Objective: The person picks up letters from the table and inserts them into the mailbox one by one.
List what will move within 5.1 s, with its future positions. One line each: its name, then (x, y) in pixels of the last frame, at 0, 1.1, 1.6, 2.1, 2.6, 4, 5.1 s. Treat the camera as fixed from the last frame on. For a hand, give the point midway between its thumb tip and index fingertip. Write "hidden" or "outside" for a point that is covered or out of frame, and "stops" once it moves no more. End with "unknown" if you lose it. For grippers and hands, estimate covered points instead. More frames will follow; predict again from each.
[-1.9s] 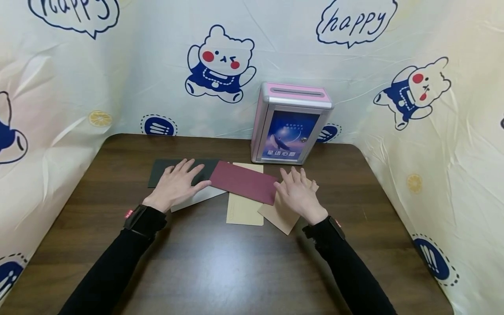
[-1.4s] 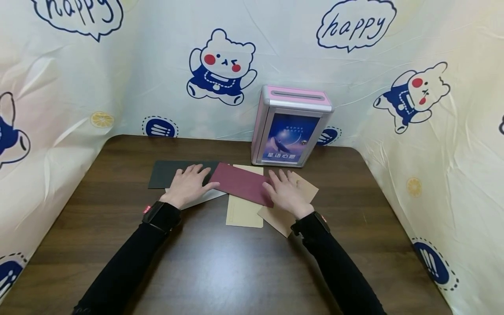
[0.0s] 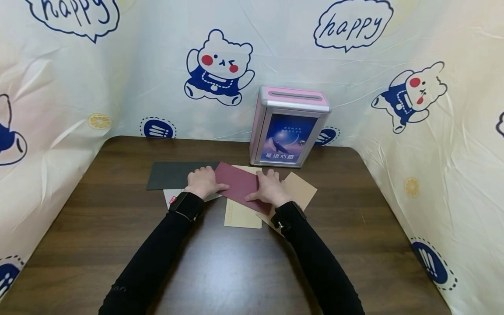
maroon envelope: (242, 186) (252, 172) (256, 165) (274, 164) (284, 158) (322, 78) (310, 82)
left hand: (216, 182) (234, 167) (239, 163) (251, 166) (260, 171) (311, 58) (301, 57)
right hand: (249, 186) (259, 174) (265, 174) (284, 163) (295, 151) (315, 78) (316, 69)

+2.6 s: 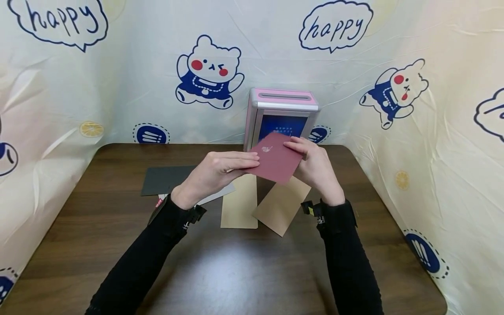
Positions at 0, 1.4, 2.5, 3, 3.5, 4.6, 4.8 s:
maroon envelope: (275, 157) (306, 78) (296, 82) (290, 90) (289, 89) hidden hidden
left hand: (251, 171) (294, 60) (287, 59) (281, 71) (276, 72) (263, 106) (251, 116)
right hand: (286, 150) (301, 78) (302, 70) (312, 71) (308, 70) (287, 102) (277, 118)

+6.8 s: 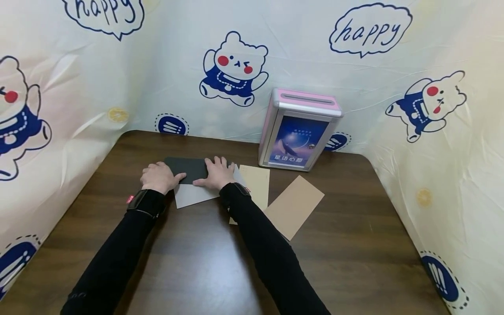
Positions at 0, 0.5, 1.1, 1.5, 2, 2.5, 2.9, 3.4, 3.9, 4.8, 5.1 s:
black envelope: (191, 171) (191, 170) (189, 170) (192, 171) (199, 162) (220, 149) (264, 156) (301, 165) (321, 157) (330, 93) (332, 81)
left hand: (167, 171) (165, 172) (163, 170) (165, 169) (172, 159) (192, 148) (216, 155) (235, 170) (253, 158) (295, 85) (307, 69)
right hand: (197, 170) (196, 171) (199, 173) (202, 173) (212, 164) (234, 158) (259, 158) (288, 157) (310, 148) (333, 97) (330, 85)

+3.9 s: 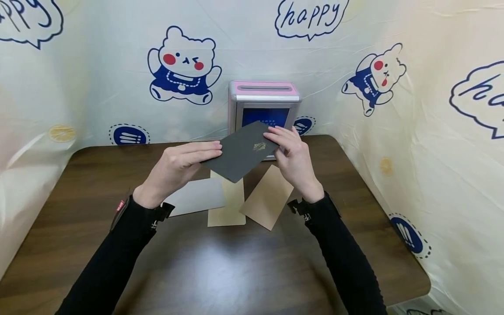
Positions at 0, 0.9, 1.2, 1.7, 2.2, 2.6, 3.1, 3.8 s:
black envelope: (244, 151) (266, 83) (268, 70) (270, 60) (267, 72) (268, 82) (272, 78) hidden
left hand: (211, 158) (239, 76) (249, 58) (258, 36) (256, 51) (258, 66) (261, 61) (251, 85)
right hand: (269, 138) (283, 85) (280, 72) (275, 66) (276, 73) (282, 62) (288, 57) (280, 73)

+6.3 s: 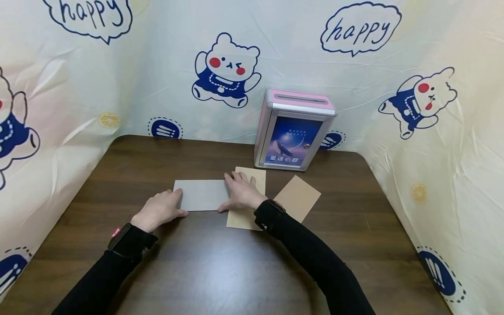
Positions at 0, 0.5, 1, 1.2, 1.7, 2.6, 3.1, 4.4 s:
light gray envelope: (206, 195) (206, 194) (207, 193) (209, 194) (213, 189) (228, 169) (250, 167) (312, 82)
left hand: (181, 207) (181, 208) (183, 201) (182, 196) (178, 181) (195, 158) (221, 171) (299, 72)
right hand: (218, 191) (217, 192) (217, 193) (218, 194) (224, 190) (246, 182) (267, 168) (315, 82)

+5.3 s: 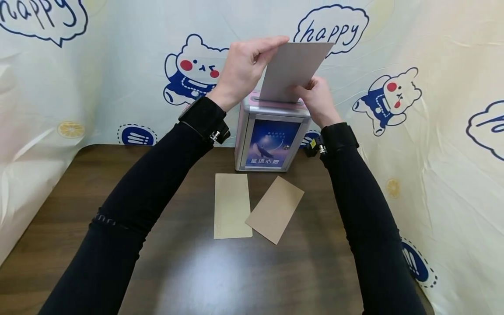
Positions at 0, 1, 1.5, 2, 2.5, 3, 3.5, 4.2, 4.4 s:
light gray envelope: (290, 73) (289, 69) (293, 68) (288, 71) (293, 74) (290, 66) (278, 89) hidden hidden
left hand: (282, 42) (289, 31) (292, 30) (289, 36) (293, 43) (286, 28) (269, 70) (248, 90) (241, 103)
right hand: (288, 80) (292, 74) (295, 74) (293, 82) (302, 74) (296, 75) (294, 72) (288, 93) (288, 104)

